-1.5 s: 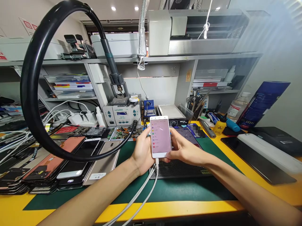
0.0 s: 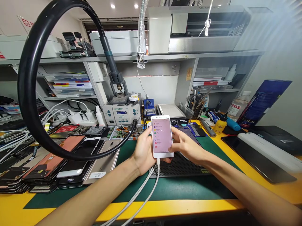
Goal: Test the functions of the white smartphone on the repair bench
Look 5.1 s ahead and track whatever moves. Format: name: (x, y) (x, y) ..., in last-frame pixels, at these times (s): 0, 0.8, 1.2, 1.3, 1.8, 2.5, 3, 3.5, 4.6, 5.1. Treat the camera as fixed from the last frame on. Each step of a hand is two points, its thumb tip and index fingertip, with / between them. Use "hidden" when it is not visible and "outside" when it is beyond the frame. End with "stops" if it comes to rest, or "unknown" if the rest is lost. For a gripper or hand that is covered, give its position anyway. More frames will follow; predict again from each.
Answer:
right hand: (169, 151)/(157, 130) (167, 158)/(158, 132) (167, 158)/(158, 132) (166, 158)/(158, 132) (163, 141)/(160, 135) (166, 149)/(160, 136) (164, 147)/(160, 135) (163, 141)/(159, 134) (164, 141)/(160, 134) (166, 148)/(159, 134)

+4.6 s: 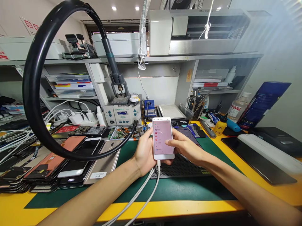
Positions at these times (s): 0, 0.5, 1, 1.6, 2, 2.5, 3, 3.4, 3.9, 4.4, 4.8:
right hand: (164, 142)/(161, 134) (167, 149)/(159, 134) (164, 140)/(159, 132) (164, 138)/(159, 134) (167, 149)/(158, 133) (165, 143)/(158, 131) (164, 136)/(159, 133) (166, 149)/(158, 133) (164, 141)/(159, 131) (164, 142)/(159, 134) (166, 148)/(159, 135)

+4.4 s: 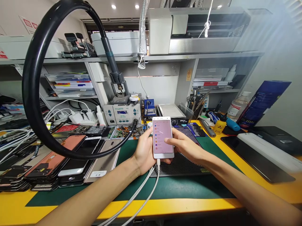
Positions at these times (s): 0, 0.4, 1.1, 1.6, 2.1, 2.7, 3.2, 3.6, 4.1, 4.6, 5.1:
white multi-head charging cable: (146, 196) (146, 196) (146, 196) (150, 197) (153, 195) (147, 192) (150, 187) (154, 189) (154, 189) (154, 191) (155, 192)
left hand: (156, 127)/(173, 133) (156, 127)/(173, 134) (156, 127)/(173, 132) (160, 128)/(175, 134) (159, 127)/(175, 133) (153, 123)/(170, 124) (155, 125)/(171, 128) (158, 127)/(174, 131) (157, 127)/(173, 130) (159, 129)/(174, 132) (160, 129)/(176, 133)
right hand: (164, 141)/(159, 133) (165, 147)/(159, 134) (164, 133)/(159, 132) (173, 123)/(161, 132) (176, 119)/(161, 131) (168, 114)/(158, 120) (179, 128)/(172, 116) (178, 134)/(167, 122) (179, 132)/(171, 122) (172, 136)/(166, 124) (171, 138)/(165, 125)

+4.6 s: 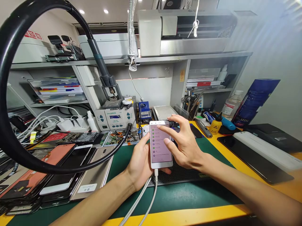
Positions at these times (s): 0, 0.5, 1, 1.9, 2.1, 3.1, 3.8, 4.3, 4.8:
white smartphone: (161, 144) (162, 145) (162, 145) (162, 145) (162, 145) (161, 144) (158, 143) stops
right hand: (167, 141)/(160, 128) (166, 143)/(158, 129) (172, 137)/(164, 127) (172, 137)/(164, 128) (173, 137)/(164, 129) (175, 136)/(164, 133) (171, 148)/(161, 147) (173, 134)/(164, 125) (170, 147)/(160, 145)

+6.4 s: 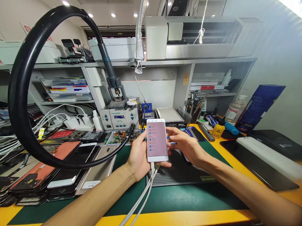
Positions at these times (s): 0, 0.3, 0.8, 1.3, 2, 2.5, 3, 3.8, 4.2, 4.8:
white smartphone: (157, 140) (157, 140) (158, 141) (160, 141) (147, 128) (141, 122) (138, 119) (138, 94) (142, 114) (153, 128)
white multi-head charging cable: (143, 200) (142, 199) (146, 195) (149, 194) (137, 198) (132, 199) (133, 196) (137, 175) (138, 182) (145, 198)
left hand: (151, 130)/(167, 134) (151, 130)/(169, 137) (153, 132)/(169, 137) (155, 132)/(170, 138) (140, 122)/(155, 122) (131, 117)/(148, 116) (130, 114)/(146, 113) (126, 91)/(147, 89) (133, 109)/(151, 108) (145, 122)/(162, 123)
right hand: (170, 137)/(161, 130) (171, 147)/(157, 134) (171, 149)/(158, 135) (172, 146)/(160, 135) (161, 160)/(153, 159) (158, 167)/(153, 171) (158, 158)/(151, 155) (167, 146)/(162, 142) unknown

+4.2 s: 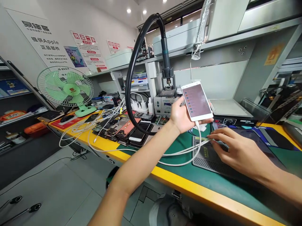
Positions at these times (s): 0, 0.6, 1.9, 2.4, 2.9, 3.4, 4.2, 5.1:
white smartphone: (197, 101) (206, 117) (216, 126) stops
white multi-head charging cable: (186, 157) (192, 171) (200, 178) stops
left hand: (187, 97)/(209, 96) (198, 110)/(219, 113) (206, 116)/(233, 122) (208, 117)/(231, 123) (207, 117)/(231, 124) (205, 117)/(229, 123) (207, 116)/(233, 122) (206, 117)/(232, 126)

